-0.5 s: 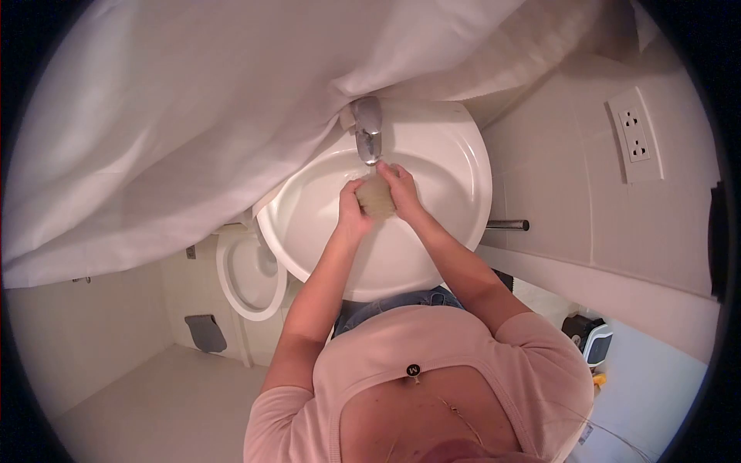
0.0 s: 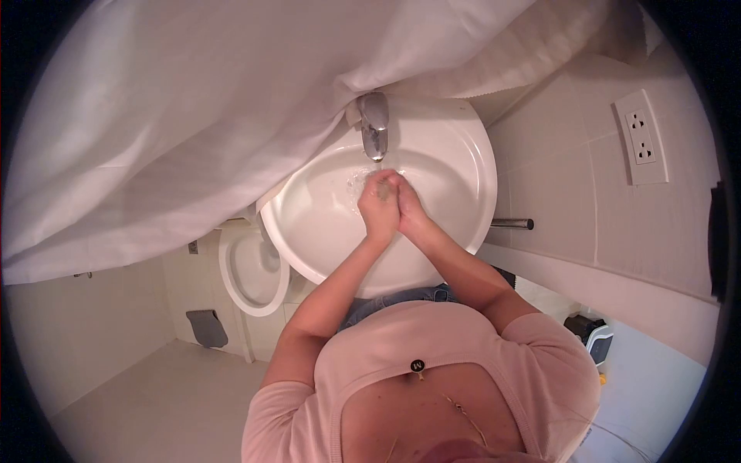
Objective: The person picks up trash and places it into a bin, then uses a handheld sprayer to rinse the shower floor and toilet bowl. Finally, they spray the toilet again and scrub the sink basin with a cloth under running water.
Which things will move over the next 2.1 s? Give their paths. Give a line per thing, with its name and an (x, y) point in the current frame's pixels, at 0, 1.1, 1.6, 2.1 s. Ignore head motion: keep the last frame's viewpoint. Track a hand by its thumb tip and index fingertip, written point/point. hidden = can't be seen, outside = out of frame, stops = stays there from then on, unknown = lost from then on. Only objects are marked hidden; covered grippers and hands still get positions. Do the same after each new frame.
beige cleaning cloth: (384, 190) (406, 236) (426, 127) (394, 117)
right hand: (391, 173)/(383, 175) (409, 213)/(408, 210) (399, 128)/(406, 110) (395, 119)/(400, 99)

